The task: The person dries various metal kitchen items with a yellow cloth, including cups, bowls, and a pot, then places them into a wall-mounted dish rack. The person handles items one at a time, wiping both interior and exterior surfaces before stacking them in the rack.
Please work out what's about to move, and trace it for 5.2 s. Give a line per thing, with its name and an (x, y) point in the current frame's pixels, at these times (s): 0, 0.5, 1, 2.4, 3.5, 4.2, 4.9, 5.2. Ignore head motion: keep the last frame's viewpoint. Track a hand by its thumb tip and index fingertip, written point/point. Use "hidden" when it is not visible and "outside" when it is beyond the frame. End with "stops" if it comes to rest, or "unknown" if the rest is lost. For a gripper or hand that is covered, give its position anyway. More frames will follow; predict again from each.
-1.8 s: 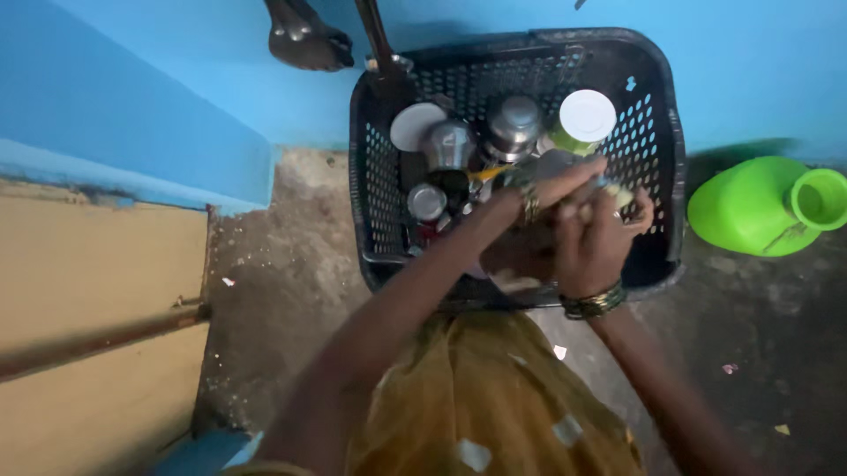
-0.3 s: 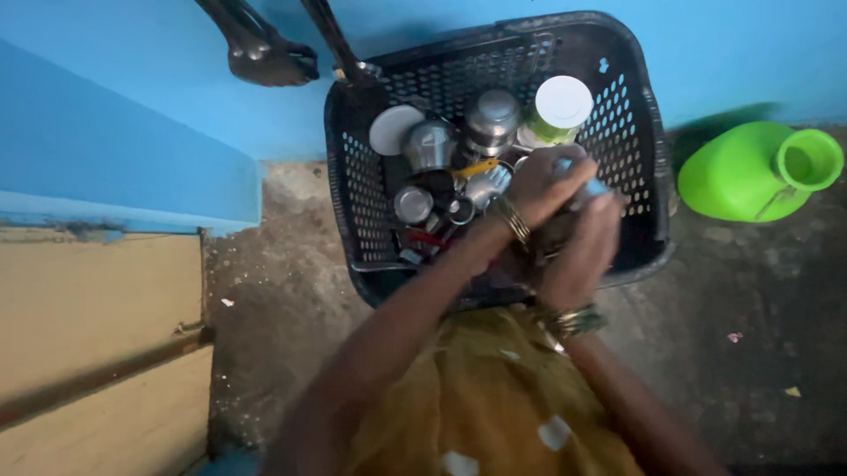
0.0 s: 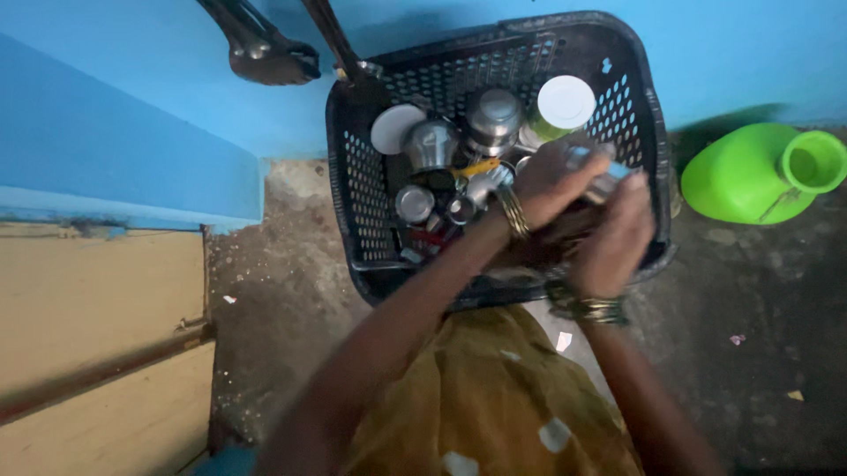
yellow and brown cloth: (556, 241) (527, 239) (571, 211) (544, 286) (564, 213) (554, 213) (558, 199) (591, 226)
steel tumbler: (598, 175) (575, 172) (522, 155) (522, 197) hidden hidden hidden hidden
steel tumbler: hidden hidden hidden (571, 187) (571, 187) (565, 183) (553, 155) (562, 192)
left hand: (609, 159)/(599, 181) (577, 144)/(555, 180) (495, 125)/(533, 137) (565, 196)/(555, 192) (540, 161)/(549, 147) (556, 179)/(563, 177) (561, 131)/(563, 138) (571, 162)/(581, 155)
right hand: (635, 190)/(598, 190) (558, 193)/(571, 175) (583, 199)/(619, 174) (545, 233)/(557, 217) (566, 198)/(575, 186) (557, 206)/(594, 185) (573, 212)/(587, 203) (629, 214)/(644, 193)

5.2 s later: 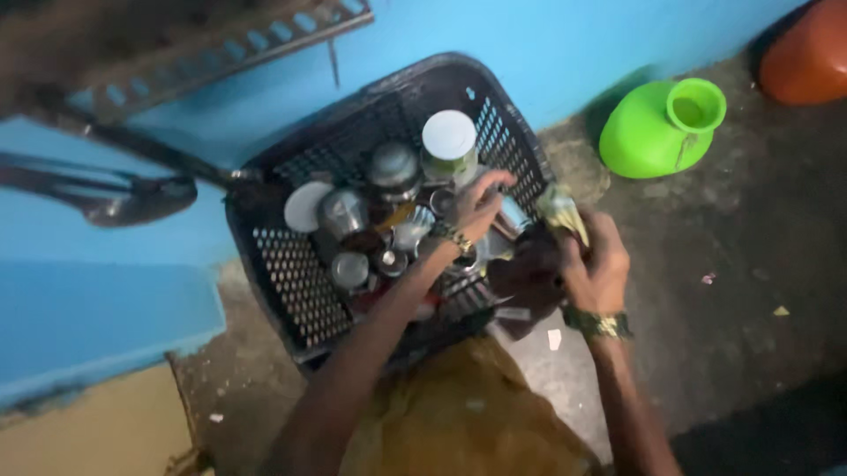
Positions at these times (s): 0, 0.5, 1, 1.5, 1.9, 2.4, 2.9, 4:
yellow and brown cloth: (536, 262) (498, 338) (512, 308) (476, 304) (440, 309) (411, 304) (433, 296) (405, 325)
steel tumbler: (507, 214) (507, 222) (496, 224) (484, 234) (460, 216) (484, 192) (454, 196) (481, 221)
left hand: (498, 194)/(506, 184) (510, 224)/(499, 216) (487, 255)/(477, 212) (435, 227)/(443, 219) (425, 235)/(426, 230) (440, 180)/(454, 193) (417, 183)/(438, 187) (459, 205)/(464, 227)
right hand: (567, 238)/(574, 213) (492, 275)/(493, 245) (492, 235)/(503, 229) (469, 240)/(453, 233) (427, 261)/(431, 252) (417, 275)/(424, 258) (453, 269)/(460, 255) (405, 288)/(427, 269)

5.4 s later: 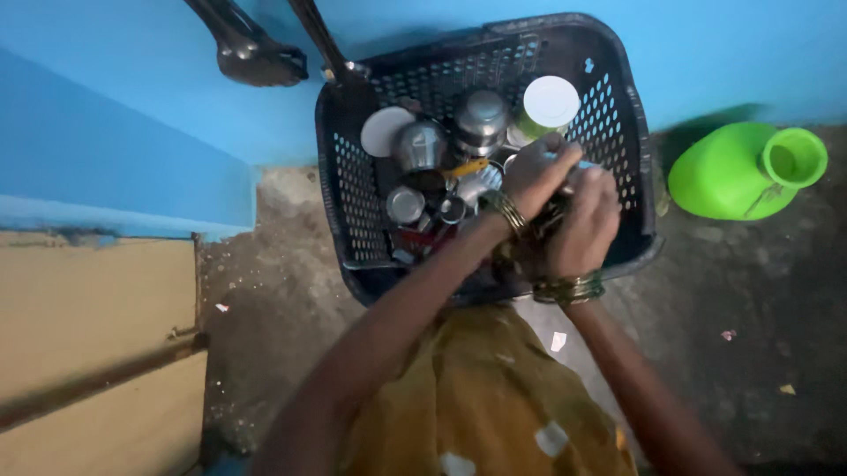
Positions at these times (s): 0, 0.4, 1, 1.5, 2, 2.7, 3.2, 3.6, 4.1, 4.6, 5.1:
yellow and brown cloth: (536, 245) (537, 250) (545, 224) (515, 254) (610, 228) (554, 268) (567, 217) (555, 213) (545, 232) (512, 253) (529, 247)
steel tumbler: (572, 173) (552, 169) (531, 205) (556, 197) (554, 174) (552, 183) (532, 168) (539, 161) (532, 188) (528, 201) (492, 239)
left hand: (576, 150)/(571, 164) (555, 155)/(548, 167) (525, 173)/(547, 190) (526, 164)/(543, 172) (556, 160)/(539, 178) (544, 147)/(542, 163) (552, 182)/(543, 165) (528, 155)/(521, 145) (521, 157)/(526, 167) (516, 171)/(518, 189) (490, 207)/(501, 219)
right hand: (576, 188)/(577, 180) (565, 191)/(563, 190) (521, 237)/(547, 218) (518, 223)/(571, 165) (537, 220)/(556, 163) (552, 223)/(541, 171) (563, 174)/(573, 170) (566, 171)/(576, 159) (559, 168)/(569, 168) (516, 215)/(536, 189) (542, 247)/(535, 228)

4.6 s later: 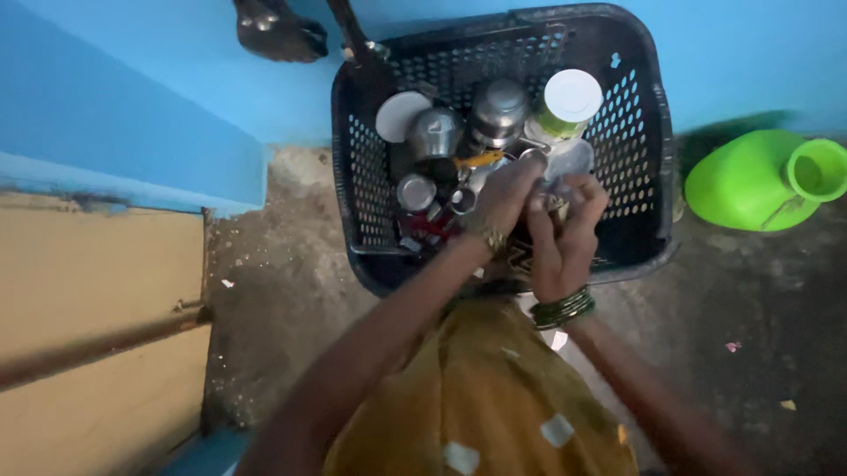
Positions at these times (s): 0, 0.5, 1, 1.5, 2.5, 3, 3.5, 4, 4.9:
yellow and brown cloth: (527, 251) (544, 246) (562, 258) (554, 255) (497, 229) (495, 228) (499, 219) (543, 223) (530, 289)
steel tumbler: (545, 198) (502, 239) (530, 245) (549, 219) hidden hidden (496, 198) stops
steel tumbler: hidden hidden hidden hidden hidden hidden (426, 197) (398, 194) (561, 209)
left hand: (536, 166)/(536, 185) (505, 203)/(515, 216) (532, 208)/(540, 215) (526, 204)/(527, 207) (446, 193)/(443, 191) (431, 207)/(437, 186) (424, 206)/(428, 197) (396, 194)/(400, 196) (564, 186)/(559, 192)
right hand: (533, 212)/(557, 186) (557, 248)/(552, 227) (560, 236)/(564, 236) (559, 212)/(566, 209) (468, 182)/(474, 177) (476, 181)/(481, 172) (487, 196)/(505, 187) (575, 220)/(587, 202) (537, 236)/(562, 188)

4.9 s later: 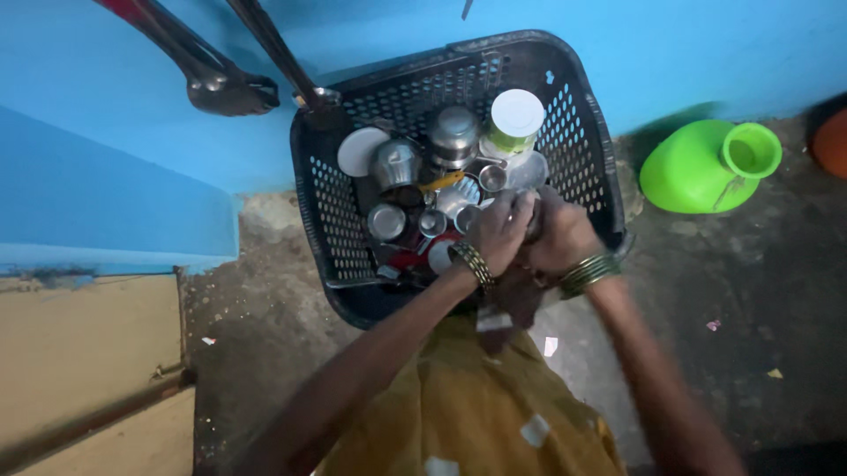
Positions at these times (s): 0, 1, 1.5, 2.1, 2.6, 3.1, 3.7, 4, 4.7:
yellow and brown cloth: (513, 297) (542, 229) (546, 230) (536, 188) (539, 173) (526, 231) (550, 212) (495, 231) (513, 226)
steel tumbler: (529, 216) (520, 174) (531, 196) (504, 146) (518, 135) (549, 157) (553, 141) (548, 173) (519, 174)
left hand: (528, 194)/(526, 200) (508, 172)/(512, 171) (522, 163)/(528, 160) (501, 128)/(511, 149) (507, 107)/(520, 134) (559, 126)/(553, 131) (565, 139)/(559, 144) (559, 148)/(537, 176) (513, 142)/(512, 160)
right hand: (511, 244)/(528, 195) (547, 197)/(556, 189) (563, 163)/(576, 169) (528, 200)/(557, 186) (536, 178)/(545, 165) (549, 191)/(536, 168) (573, 163)/(551, 166) (509, 190)/(525, 172) (497, 200)/(504, 183)

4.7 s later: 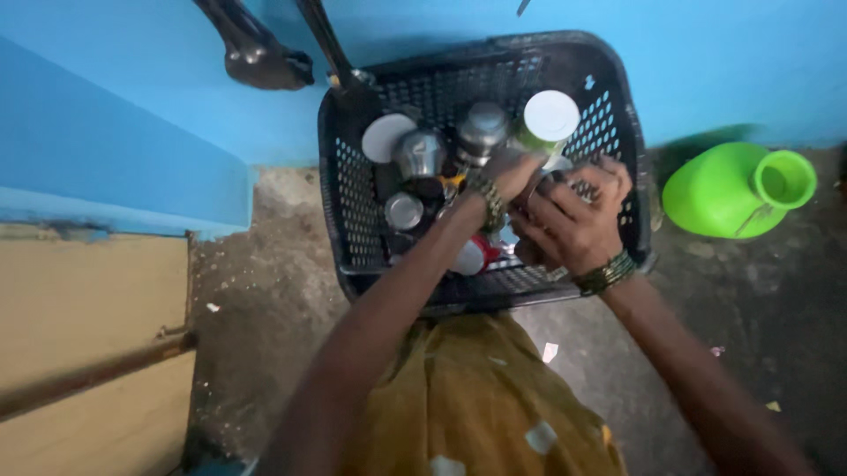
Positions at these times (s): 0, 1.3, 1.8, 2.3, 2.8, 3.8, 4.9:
yellow and brown cloth: (536, 245) (577, 246) (535, 237) (557, 230) (569, 236) (521, 222) (583, 240)
steel tumbler: (545, 185) (537, 164) (547, 158) (531, 163) (540, 169) (544, 192) (550, 218)
left hand: (543, 151)/(539, 170) (589, 168)/(527, 161) (569, 150)/(545, 178) (541, 183)/(533, 170) (554, 189)/(536, 170) (548, 157)/(540, 164) (529, 197)/(536, 211)
right hand: (522, 214)/(532, 198) (518, 178)/(533, 161) (523, 194)/(550, 148) (541, 178)/(549, 151) (565, 168)/(572, 172) (515, 207)/(541, 198) (610, 208)/(630, 218)

